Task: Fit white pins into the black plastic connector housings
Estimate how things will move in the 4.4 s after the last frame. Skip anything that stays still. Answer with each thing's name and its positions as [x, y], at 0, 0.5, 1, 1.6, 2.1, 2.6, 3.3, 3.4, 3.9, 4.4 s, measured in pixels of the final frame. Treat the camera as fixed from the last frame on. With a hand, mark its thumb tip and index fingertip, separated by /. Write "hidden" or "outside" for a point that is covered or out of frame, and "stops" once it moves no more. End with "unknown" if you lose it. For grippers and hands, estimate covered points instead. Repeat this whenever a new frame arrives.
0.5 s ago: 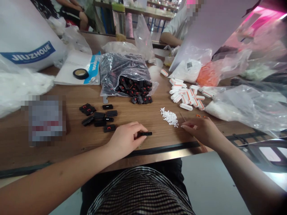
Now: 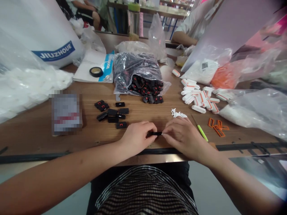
black connector housing: hidden hidden hidden hidden hidden hidden [159, 99] [160, 101] [163, 107] [153, 123]
left hand: [156, 136]/[156, 134] [154, 136]/[155, 134] [154, 135]/[154, 134] [155, 135]/[154, 134] [154, 135]/[155, 134] [154, 135]/[155, 134] [154, 137]/[154, 136] [154, 137]/[154, 136] [155, 139]/[155, 136] [153, 126]/[155, 121]
right hand: [166, 134]/[166, 136] [160, 133]/[160, 137] [170, 132]/[167, 132] [191, 127]/[192, 130] [162, 132]/[162, 134] [163, 135]/[158, 134] [162, 102]/[159, 97] [163, 103]/[160, 100] [167, 109]/[161, 105] [156, 120]/[156, 125]

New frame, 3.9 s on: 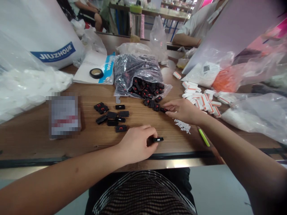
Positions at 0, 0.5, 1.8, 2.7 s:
black connector housing: [164, 110] [154, 127] [155, 131] [153, 130]
left hand: [156, 143]/[156, 141] [154, 130]/[156, 125] [153, 133]/[153, 131] [153, 133]/[154, 131]
right hand: [168, 113]/[162, 109] [156, 124]/[156, 129] [192, 134]/[192, 137] [159, 130]/[159, 132]

